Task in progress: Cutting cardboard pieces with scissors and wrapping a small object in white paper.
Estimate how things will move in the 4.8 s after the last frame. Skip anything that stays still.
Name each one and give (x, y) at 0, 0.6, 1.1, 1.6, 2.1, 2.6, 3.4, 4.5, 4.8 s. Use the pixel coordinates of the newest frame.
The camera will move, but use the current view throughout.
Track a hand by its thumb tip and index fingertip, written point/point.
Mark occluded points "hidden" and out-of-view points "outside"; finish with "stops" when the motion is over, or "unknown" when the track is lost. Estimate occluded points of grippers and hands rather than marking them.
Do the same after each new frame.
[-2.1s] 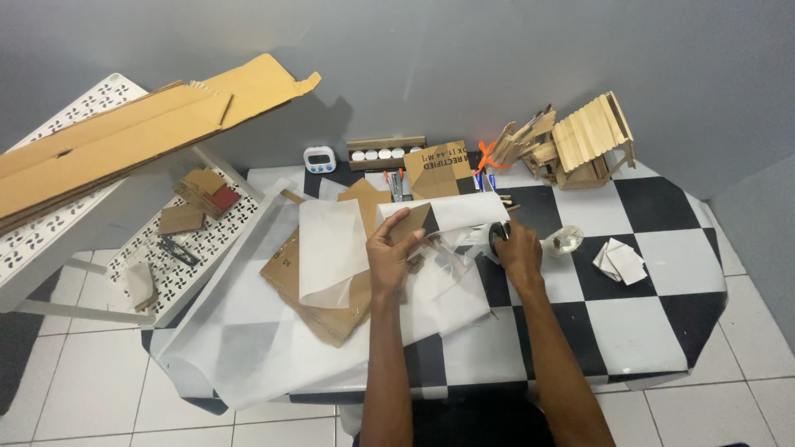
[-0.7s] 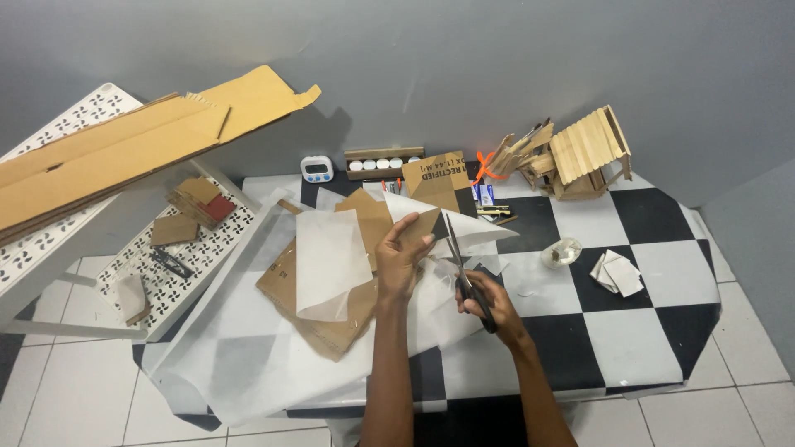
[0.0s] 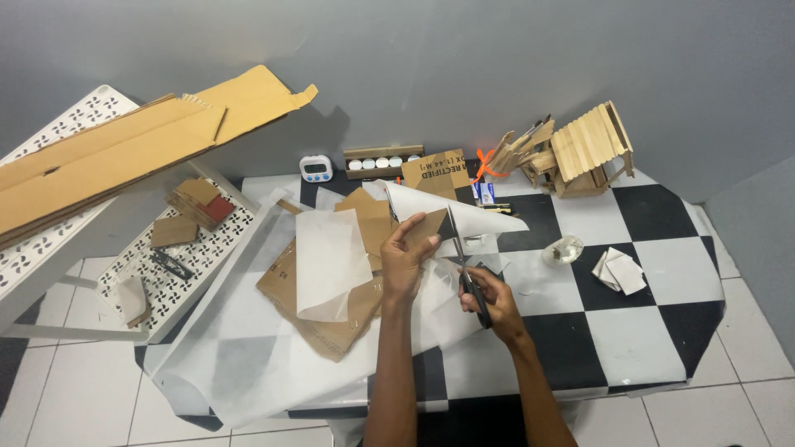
black-handled scissors: (465, 269) (464, 270) (467, 271) (470, 268) (472, 265) (470, 262) (471, 266) (513, 280) (513, 280)
translucent white paper sheet: (465, 216) (461, 216) (454, 216) (437, 198) (437, 193) (434, 190) (444, 204) (435, 201) (462, 217)
right hand: (461, 298)/(458, 270) (458, 301)/(459, 272) (462, 302)/(462, 274) (465, 289)/(462, 267) (467, 286)/(465, 265) (464, 283)/(464, 264) (473, 292)/(472, 271) (445, 221)/(438, 221) (434, 220)/(432, 220)

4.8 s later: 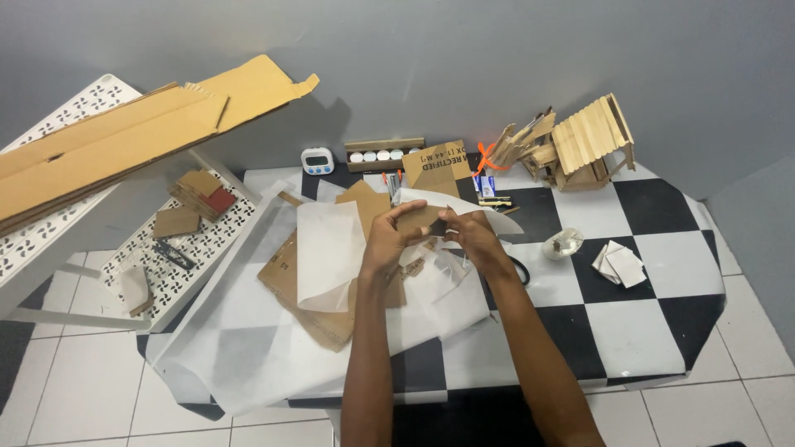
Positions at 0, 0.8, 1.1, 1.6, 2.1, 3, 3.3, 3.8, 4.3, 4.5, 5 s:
black-handled scissors: (518, 269) (518, 269) (518, 269) (518, 269) (518, 269) (493, 257) (496, 262) (498, 249) (470, 252) stops
small cardboard piece with white paper facing: (424, 220) (426, 201) (434, 200) (436, 195) (429, 190) (425, 177) (418, 177) (410, 166) (421, 175) (426, 178) (435, 184)
translucent white paper sheet: (462, 209) (462, 210) (469, 217) (472, 223) (474, 230) (450, 213) (446, 219) (440, 209) (445, 214) (448, 215) (470, 212)
left hand: (430, 233)/(424, 201) (427, 210)/(398, 179) (427, 205)/(420, 191) (442, 212)/(431, 183) (435, 205)/(425, 172) (426, 194)/(416, 159) (420, 194)/(407, 160) (412, 185)/(398, 153) (424, 195)/(411, 160) (429, 198)/(417, 164) (440, 205)/(429, 168)
right hand: (434, 212)/(433, 213) (446, 213)/(446, 209) (449, 211)/(449, 208) (446, 209)/(452, 203) (458, 222)/(460, 218) (501, 281)/(502, 258) (498, 278)/(503, 253) (488, 284)/(487, 247) (471, 282)/(456, 251) (469, 278)/(458, 247) (468, 273)/(464, 245)

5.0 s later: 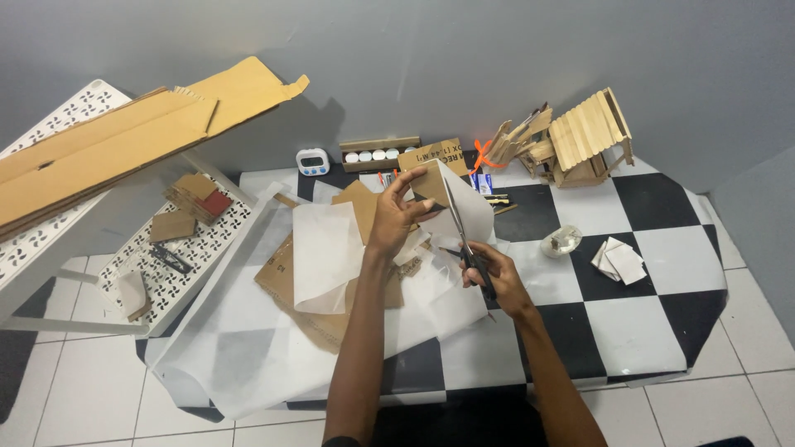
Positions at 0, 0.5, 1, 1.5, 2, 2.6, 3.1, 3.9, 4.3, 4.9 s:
black-handled scissors: (466, 247) (466, 242) (465, 240) (464, 233) (463, 230) (467, 227) (470, 226) stops
small cardboard piece with white paper facing: (430, 184) (433, 184) (434, 185) (434, 183) (436, 186) (446, 193) (450, 196) (458, 203) (458, 203) (452, 208)
translucent white paper sheet: (466, 211) (469, 209) (470, 207) (471, 206) (474, 205) (479, 209) (484, 207) (490, 205) (490, 204) (487, 193)
left hand: (435, 205)/(424, 167) (437, 205)/(426, 168) (439, 206)/(427, 169) (441, 205)/(428, 169) (441, 208)/(428, 171) (450, 215)/(441, 178) (454, 217)/(446, 180) (461, 223)/(455, 186) (463, 224)/(457, 188) (455, 228)/(446, 193)
right hand: (465, 272)/(461, 245) (464, 268)/(461, 242) (464, 268)/(461, 243) (466, 258)/(461, 236) (464, 255)/(458, 233) (468, 250)/(461, 234) (468, 248)/(464, 234) (474, 240)/(468, 226) (473, 242)/(470, 230) (470, 238)/(479, 225)

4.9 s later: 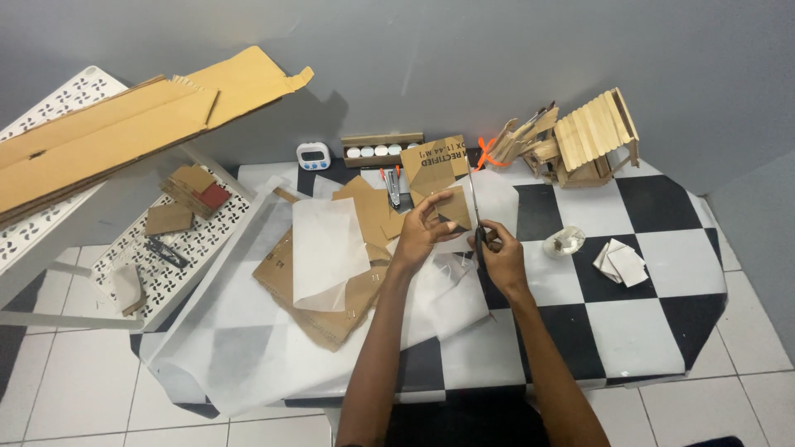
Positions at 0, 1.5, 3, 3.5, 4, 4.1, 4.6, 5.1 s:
small cardboard piece with white paper facing: (455, 207) (443, 231) (451, 244) (447, 233) (435, 228) (435, 226) (465, 189) (451, 180)
small glue jar: (564, 243) (564, 243) (564, 243) (564, 243) (552, 236) (547, 232) (459, 226) (450, 226)
glue-coated applicator stick: (571, 238) (571, 238) (571, 238) (571, 238) (558, 235) (553, 233) (475, 253) (474, 249)
small white paper scrap: hidden hidden (453, 216) (487, 221) stops
left hand: (458, 228)/(450, 192) (448, 249)/(417, 209) (440, 244)/(442, 233) (432, 236)/(423, 228) (425, 245)/(430, 240) (430, 243)/(430, 236) (446, 197)/(463, 192) (441, 204)/(448, 187)
right hand: (472, 237)/(481, 224) (480, 246)/(481, 242) (462, 244)/(466, 225) (495, 230)/(507, 215) (537, 242)/(565, 238) (536, 239)/(555, 235) (460, 242)/(468, 214) (465, 244)/(469, 246)

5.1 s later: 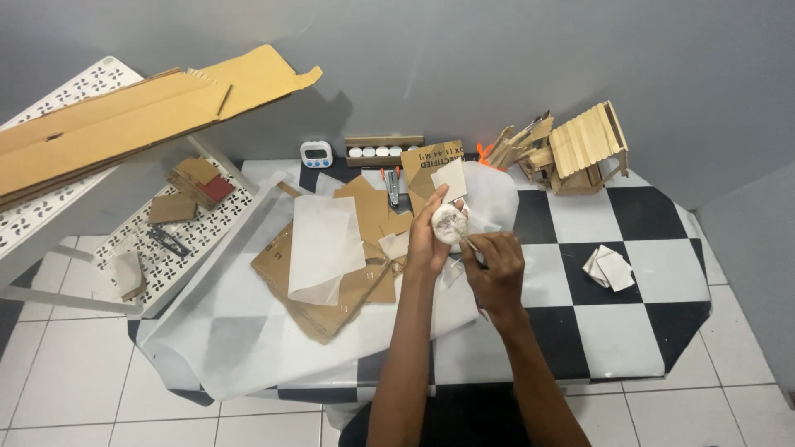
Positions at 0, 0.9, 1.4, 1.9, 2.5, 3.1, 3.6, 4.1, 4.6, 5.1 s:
small cardboard piece with white paper facing: (450, 180) (440, 176) (438, 176) (438, 178) (448, 190) (504, 210) (453, 214) (462, 154) (448, 204) (453, 209)
small glue jar: (447, 223) (440, 225) (440, 226) (442, 227) (465, 231) (528, 245) stops
glue-coated applicator stick: (470, 245) (457, 249) (454, 249) (466, 250) (495, 233) (549, 236) (539, 226) (525, 203) (492, 204) (496, 201)
left hand: (440, 202)/(447, 187) (431, 209)/(435, 186) (430, 208)/(433, 186) (430, 209)/(432, 188) (447, 218)/(446, 200) (507, 236)/(504, 216) (457, 230)/(448, 223) (458, 169)/(456, 153) (453, 222)/(442, 205) (459, 227)/(449, 211)
right hand: (461, 239)/(465, 241) (455, 246)/(453, 245) (454, 248)/(452, 250) (462, 248)/(461, 252) (513, 237)/(509, 240) (568, 248)/(559, 247) (569, 234)/(559, 236) (536, 223)/(526, 202) (511, 213)/(508, 204) (515, 213)/(512, 204)

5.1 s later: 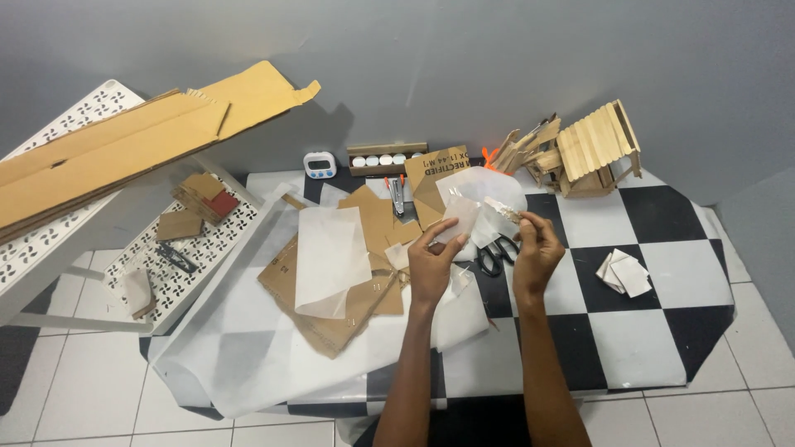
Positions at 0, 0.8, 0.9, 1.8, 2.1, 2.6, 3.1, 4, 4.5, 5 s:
small cardboard piece with white paper facing: (458, 220) (454, 223) (454, 223) (451, 224) (436, 214) (427, 212) (429, 212) (427, 213) (420, 212) (417, 212)
glue-coated applicator stick: (503, 210) (490, 213) (497, 211) (497, 211) (481, 226) (465, 233) (466, 234) (465, 232) (463, 235) (455, 234)
left hand: (464, 239)/(454, 222) (460, 240)/(449, 223) (459, 241)/(448, 223) (454, 241)/(444, 225) (439, 231)/(431, 214) (436, 233)/(424, 217) (437, 234)/(426, 217) (436, 236)/(425, 218) (429, 236)/(419, 219) (430, 234)/(417, 218)
right hand: (523, 223)/(519, 214) (514, 222)/(509, 214) (517, 222)/(515, 212) (515, 221)/(512, 213) (504, 232)/(499, 225) (492, 235)/(483, 229) (491, 234)/(483, 228) (490, 231)/(483, 227) (484, 241)/(477, 235) (476, 237)/(468, 252)

